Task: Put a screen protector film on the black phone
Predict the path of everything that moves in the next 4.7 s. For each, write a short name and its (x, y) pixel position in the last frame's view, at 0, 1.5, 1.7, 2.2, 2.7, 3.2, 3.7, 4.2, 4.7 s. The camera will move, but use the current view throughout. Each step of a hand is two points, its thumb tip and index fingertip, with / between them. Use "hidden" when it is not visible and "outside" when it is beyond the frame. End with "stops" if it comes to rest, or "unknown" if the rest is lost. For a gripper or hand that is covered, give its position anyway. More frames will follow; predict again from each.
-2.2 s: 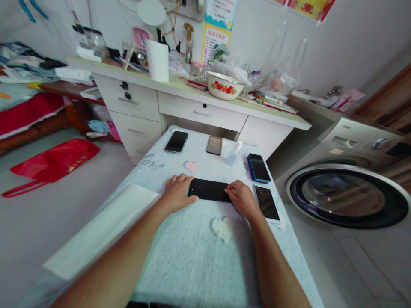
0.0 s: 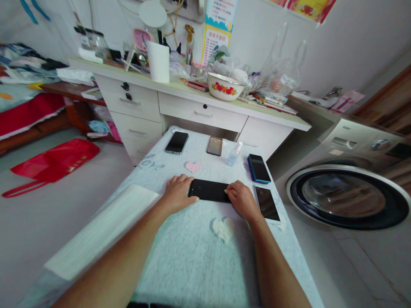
right hand: (227, 191)/(227, 193) (226, 194)/(225, 197) (228, 191)/(227, 193) (230, 186)/(229, 189) (221, 186)/(220, 188) (228, 186)/(227, 189) (226, 185)/(225, 188) (213, 182)/(214, 185) (224, 182)/(224, 185)

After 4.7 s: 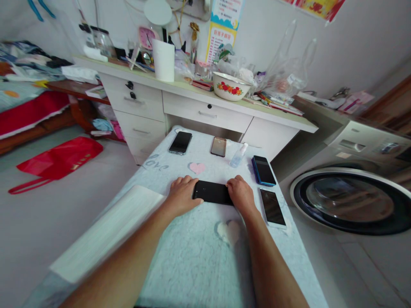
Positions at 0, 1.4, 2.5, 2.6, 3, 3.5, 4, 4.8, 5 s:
right hand: (228, 184)/(228, 187) (216, 183)/(215, 186) (221, 184)/(220, 187) (219, 185)/(218, 188) (212, 193)/(209, 195) (215, 189)/(213, 191) (220, 186)/(219, 188) (214, 190)/(212, 191) (214, 190)/(212, 191)

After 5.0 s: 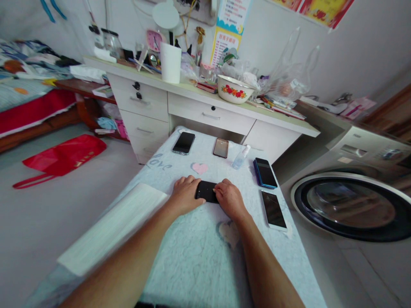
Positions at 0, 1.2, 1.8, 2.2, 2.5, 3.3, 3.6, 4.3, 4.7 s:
right hand: (216, 190)/(214, 192) (217, 190)/(215, 191) (225, 186)/(224, 188) (222, 187)/(220, 190) (214, 190)/(213, 193) (229, 186)/(227, 188) (224, 188)/(222, 189) (224, 201)/(221, 203) (234, 196)/(232, 198)

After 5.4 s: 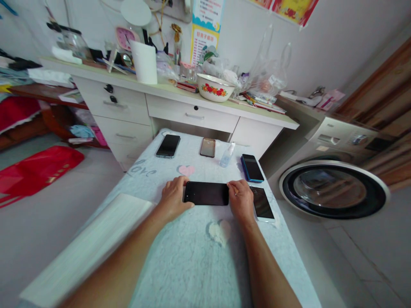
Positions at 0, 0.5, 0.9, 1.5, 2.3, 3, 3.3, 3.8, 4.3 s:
left hand: (190, 202)/(189, 184) (192, 202)/(193, 186) (190, 194)/(191, 188) (188, 193)/(190, 190) (190, 195)/(190, 191) (192, 196)/(192, 193) stops
right hand: (231, 185)/(228, 185) (234, 186)/(229, 186) (234, 189)/(230, 188) (215, 191)/(211, 192) (220, 187)/(216, 188) (197, 193)/(194, 196) (197, 194)/(194, 195) (225, 190)/(220, 190) (232, 188)/(227, 189)

